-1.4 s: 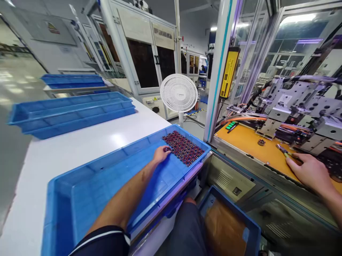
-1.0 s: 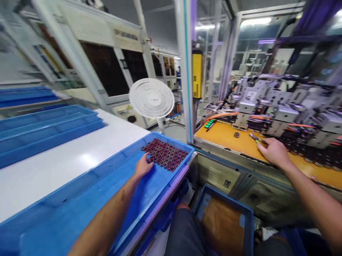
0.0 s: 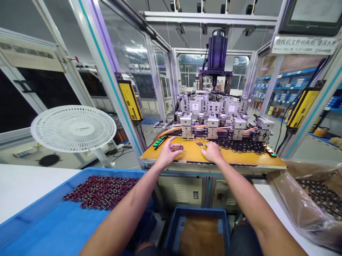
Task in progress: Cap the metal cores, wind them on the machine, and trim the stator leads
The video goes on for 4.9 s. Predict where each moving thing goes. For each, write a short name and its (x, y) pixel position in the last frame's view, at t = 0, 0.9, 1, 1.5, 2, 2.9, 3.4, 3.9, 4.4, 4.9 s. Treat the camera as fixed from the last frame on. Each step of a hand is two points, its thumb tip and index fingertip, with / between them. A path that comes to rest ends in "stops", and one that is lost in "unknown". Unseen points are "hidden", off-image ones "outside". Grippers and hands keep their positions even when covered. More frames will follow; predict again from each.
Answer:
copper-wound stator: (180, 147) (171, 244) (176, 245) (173, 246) (181, 252) outside outside outside outside outside
left hand: (184, 148)/(178, 139) (170, 252)/(151, 223) outside/(156, 227) (174, 255)/(159, 222) outside/(179, 243) outside outside outside outside outside
right hand: (202, 149)/(204, 146) outside outside (184, 251)/(190, 255) (187, 247)/(192, 252) outside outside outside outside outside

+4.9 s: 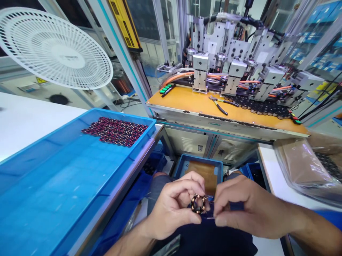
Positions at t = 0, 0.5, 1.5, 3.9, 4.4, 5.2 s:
copper-wound stator: (198, 205) (200, 206) (207, 189) (197, 182) (193, 181) (187, 179)
left hand: (201, 228)/(204, 198) (197, 227)/(205, 197) (204, 199)/(207, 184) (196, 206)/(188, 187) unknown
right hand: (212, 215)/(215, 220) (210, 212)/(207, 207) (219, 190)/(216, 195) unknown

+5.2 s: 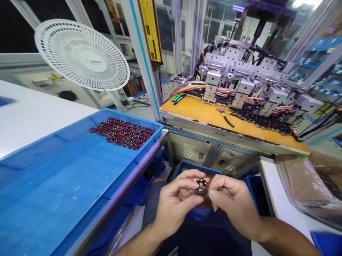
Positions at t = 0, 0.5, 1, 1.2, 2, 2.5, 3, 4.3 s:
copper-wound stator: (201, 187) (209, 189) (214, 187) (212, 186) (215, 195) (205, 190) (189, 182) (197, 183)
green and black cutting pliers: (226, 116) (226, 116) (226, 116) (226, 116) (226, 116) (225, 115) (228, 121) (219, 213)
left hand: (201, 200)/(197, 189) (201, 185)/(203, 180) (218, 197)/(217, 180) (213, 195)/(217, 179) (213, 202)/(220, 195) (202, 199)/(209, 195) (188, 189)/(192, 184) (194, 192)/(202, 187)
right hand: (207, 192)/(211, 201) (210, 199)/(206, 189) (219, 190)/(216, 189) (216, 200)/(218, 190) (232, 199)/(223, 201) (221, 125)/(223, 121) (226, 129)/(228, 120) (223, 233)/(217, 199)

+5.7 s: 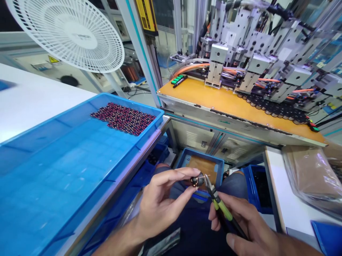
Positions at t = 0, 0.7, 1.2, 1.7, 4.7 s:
copper-wound stator: (197, 181) (195, 181) (194, 179) (109, 173) hidden
green and black cutting pliers: (220, 204) (217, 204) (219, 192) (226, 109) hidden
left hand: (190, 191)/(181, 178) (190, 191)/(181, 175) (190, 188)/(184, 170) (106, 174)/(112, 166) unknown
right hand: (232, 241)/(219, 193) (223, 236)/(209, 193) (219, 209)/(208, 184) (226, 124)/(225, 106) unknown

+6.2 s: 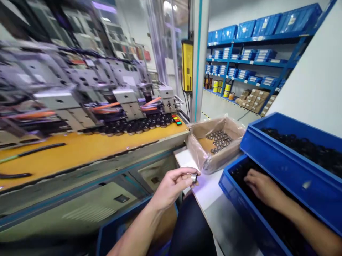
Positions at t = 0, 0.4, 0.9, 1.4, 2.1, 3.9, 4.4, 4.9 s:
silver metal core: (194, 178) (187, 212) (194, 230) (198, 226) (200, 229) hidden (170, 207) (169, 212)
black plastic end cap: hidden (211, 202) (202, 233) (204, 227) (206, 231) hidden (173, 206) (168, 219)
left hand: (194, 179)/(198, 172) (192, 222)/(191, 201) (201, 245)/(200, 219) (199, 232)/(196, 209) (208, 241)/(206, 214) unknown
right hand: (249, 181)/(244, 185) (213, 205)/(212, 206) (202, 243)/(206, 246) (213, 231)/(207, 224) (211, 236)/(205, 229) unknown

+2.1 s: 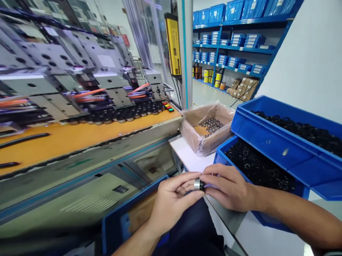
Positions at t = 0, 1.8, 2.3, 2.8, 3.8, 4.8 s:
silver metal core: (197, 184) hidden (170, 173) (169, 176) (193, 193) (196, 191)
black plastic end cap: (202, 185) hidden (173, 172) (169, 180) (189, 193) hidden
black plastic end cap: hidden hidden hidden (282, 99) (199, 193) (196, 185)

